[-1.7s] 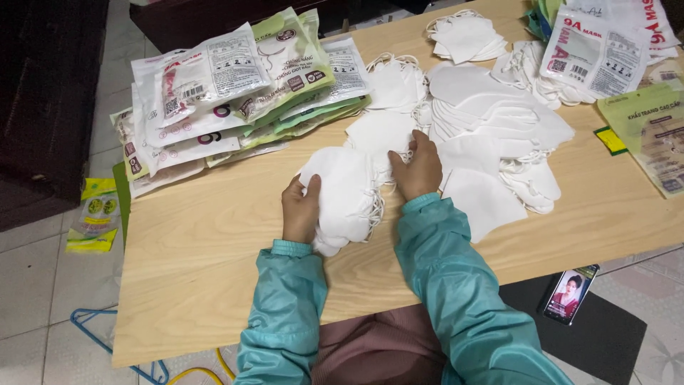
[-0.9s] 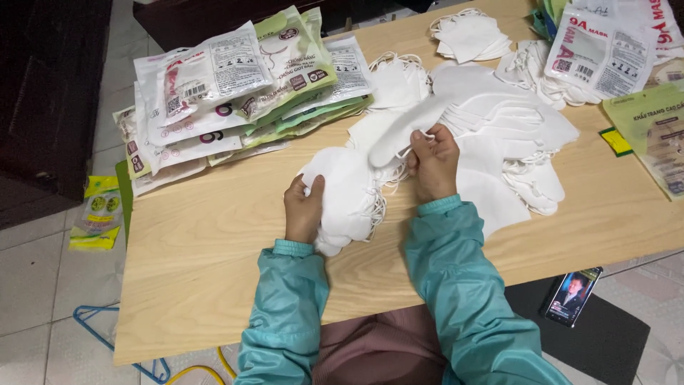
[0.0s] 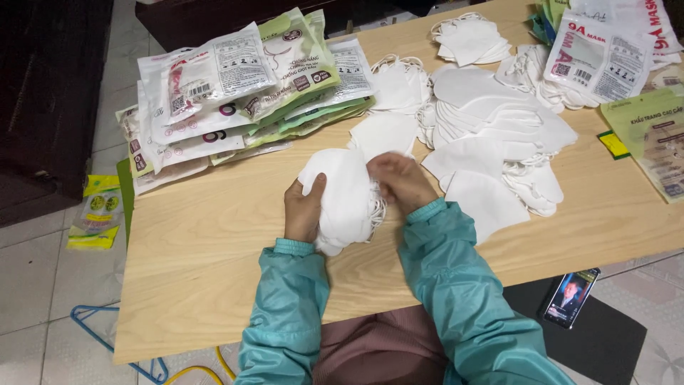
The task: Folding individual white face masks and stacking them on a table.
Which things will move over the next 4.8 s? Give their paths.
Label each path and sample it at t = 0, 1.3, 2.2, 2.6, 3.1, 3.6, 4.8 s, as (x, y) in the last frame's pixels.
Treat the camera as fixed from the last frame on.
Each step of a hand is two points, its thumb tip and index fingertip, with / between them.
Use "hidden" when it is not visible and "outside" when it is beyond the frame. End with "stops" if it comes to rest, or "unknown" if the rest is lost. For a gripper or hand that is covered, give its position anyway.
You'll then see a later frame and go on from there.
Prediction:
white face mask: (385, 135) (399, 135) (407, 137) (408, 137) (387, 140) (395, 138) (339, 183)
right hand: (369, 170)/(369, 166) (421, 147)/(424, 147) (384, 170)/(409, 153) (401, 170)/(402, 169) (404, 154)/(405, 154) (397, 150)/(405, 150) (416, 156)/(445, 136)

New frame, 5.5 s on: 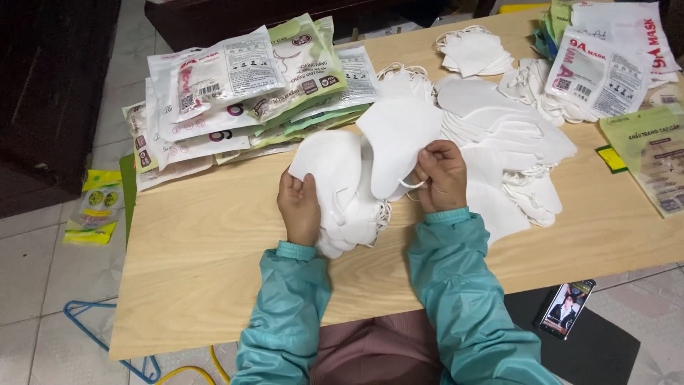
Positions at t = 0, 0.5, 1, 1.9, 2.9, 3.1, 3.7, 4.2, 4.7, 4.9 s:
white face mask: (398, 139) (339, 177) (341, 179) (341, 179) hidden hidden hidden hidden hidden hidden
white face mask: hidden (404, 150) (404, 150) (407, 139) (341, 179) (341, 179) hidden hidden hidden hidden
white face mask: hidden hidden hidden hidden (392, 147) (388, 147) (362, 153) (339, 183) stops
white face mask: hidden hidden hidden hidden hidden hidden hidden (387, 149) (375, 140) (400, 131)
left hand: (306, 180)/(299, 166) (317, 176)/(320, 168) (316, 184)/(288, 163) (320, 183)/(315, 163) (317, 183)/(295, 161) (319, 185)/(310, 165) (313, 170)/(313, 164) (312, 175)/(302, 161) (315, 183)/(315, 168) (316, 182)/(315, 167)
right hand: (419, 150)/(427, 148) (363, 181)/(365, 168) (418, 164)/(459, 140) (426, 148)/(428, 146) (397, 160)/(422, 142) (398, 158)/(414, 142) (386, 156)/(394, 158) (398, 153)/(413, 146) (384, 157)/(391, 152) (421, 139)/(422, 135)

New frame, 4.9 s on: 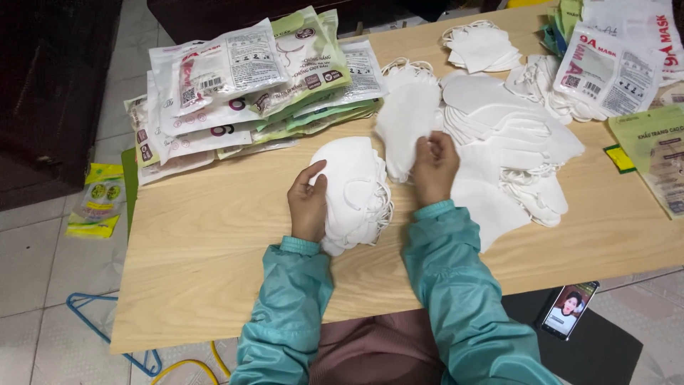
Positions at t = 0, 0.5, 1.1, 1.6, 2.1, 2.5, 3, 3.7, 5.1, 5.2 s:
stack of white face masks: (351, 212) (351, 212) (351, 212) (351, 212) (351, 212) (355, 202) (390, 143) (402, 157) stops
white face mask: (406, 128) (362, 151) (361, 169) (369, 161) (355, 182) (276, 159) (288, 166) (342, 185) (328, 180) (331, 182)
left hand: (320, 179)/(320, 164) (326, 166)/(333, 160) (327, 175)/(328, 183) (327, 175)/(308, 151) (327, 175)/(323, 167) (259, 176)/(254, 165) (267, 161)/(269, 162) (323, 176)/(320, 158) (298, 169)/(296, 156) (300, 170)/(305, 159)
right hand: (427, 137)/(428, 134) (393, 152)/(394, 153) (394, 154)/(398, 152) (409, 147)/(411, 150) (381, 158)/(381, 161) (330, 199)/(348, 165) (359, 188)/(359, 165) (421, 175)/(413, 171) (391, 172)/(395, 160) (396, 166)/(396, 162)

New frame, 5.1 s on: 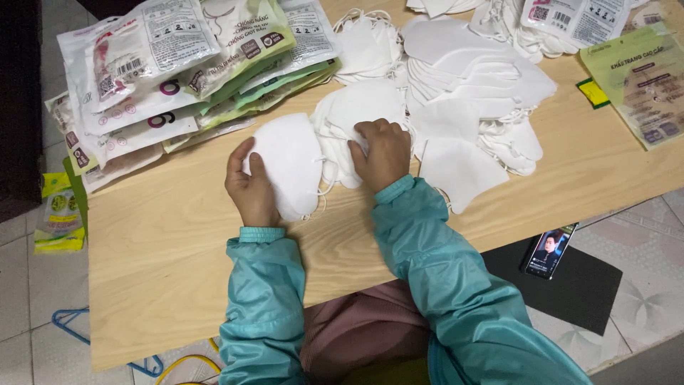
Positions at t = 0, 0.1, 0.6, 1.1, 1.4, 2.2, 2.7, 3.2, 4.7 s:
white face mask: (286, 163) (290, 164) (297, 166) (300, 167) (298, 178) hidden hidden hidden hidden
white face mask: (366, 112) (366, 112) (368, 111) (367, 112) (332, 134) (299, 170) (304, 173) (296, 181) hidden
white face mask: hidden hidden hidden hidden hidden (369, 113) (368, 119) (336, 138) hidden
left hand: (251, 155)/(246, 141) (254, 156)/(256, 143) (266, 156)/(265, 143) (265, 157)/(265, 145) (268, 151)/(270, 145) (265, 160)/(265, 145) (271, 161)/(274, 146) (276, 151)/(279, 144) (279, 162)/(276, 151)
right hand: (354, 144)/(357, 130) (358, 137)/(358, 132) (362, 139)/(362, 125) (357, 137)/(360, 134) (328, 156)/(331, 158) (365, 142)/(367, 131) (351, 151)/(371, 137) (324, 154)/(327, 147) (295, 172)/(290, 165)

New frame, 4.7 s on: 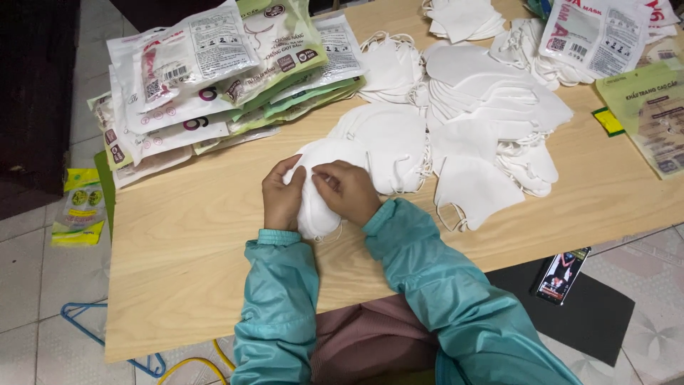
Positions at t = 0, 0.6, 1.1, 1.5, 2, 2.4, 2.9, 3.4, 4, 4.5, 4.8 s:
white face mask: (389, 139) (387, 132) (335, 162) (315, 176) (319, 180) hidden hidden hidden hidden hidden hidden
white face mask: hidden hidden (386, 135) (386, 135) (380, 131) (327, 165) (310, 179) (317, 181) (305, 176) (321, 192) hidden
white face mask: hidden hidden hidden hidden hidden (385, 134) (385, 134) (385, 131) (372, 116) (342, 144) (328, 172)
left hand: (301, 167)/(298, 156) (288, 170)/(290, 156) (306, 161)/(301, 158) (287, 166)/(283, 156) (294, 168)/(293, 157) (311, 161)/(302, 156) (286, 170)/(266, 143) (293, 173)/(293, 159) (274, 171)/(272, 155) (275, 152)/(284, 157) (288, 165)/(287, 162)
right hand: (317, 177)/(313, 170) (375, 155)/(378, 146) (326, 175)/(324, 171) (363, 158)/(367, 141) (370, 155)/(371, 149) (315, 183)/(311, 177) (356, 168)/(363, 143) (379, 159)/(379, 151) (352, 143)/(355, 126) (317, 158)/(317, 155) (314, 174)/(314, 161)

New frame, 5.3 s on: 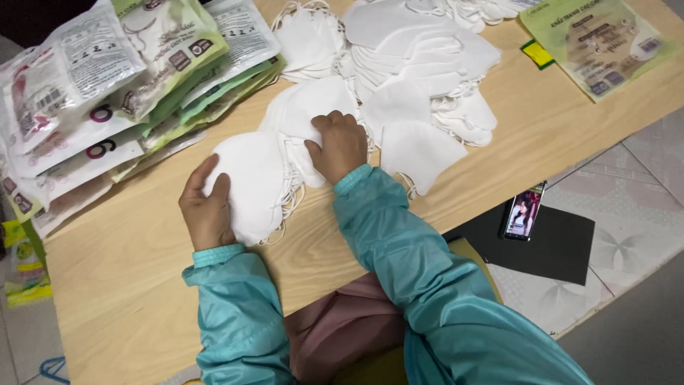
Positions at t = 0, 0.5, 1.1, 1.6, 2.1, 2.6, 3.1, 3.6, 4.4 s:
white face mask: (315, 109) (280, 150) (271, 167) (262, 180) (251, 187) (254, 190) hidden hidden hidden
white face mask: hidden hidden (327, 117) (321, 110) (313, 114) (282, 135) (275, 161) (272, 158) (253, 178)
left hand: (224, 176)/(211, 158) (222, 162)/(231, 160) (228, 169)/(232, 169) (221, 175)/(223, 175) (213, 179)/(214, 176) (230, 172)/(225, 158) (246, 169)/(237, 153) (215, 174)/(215, 153) (225, 173)/(228, 157)
right hand: (310, 142)/(314, 123) (268, 168)/(267, 168) (246, 185)/(241, 174) (307, 140)/(314, 136) (318, 149)/(311, 134) (293, 150)/(287, 138) (284, 139)/(289, 119) (306, 126)/(309, 122) (330, 130)/(339, 111)

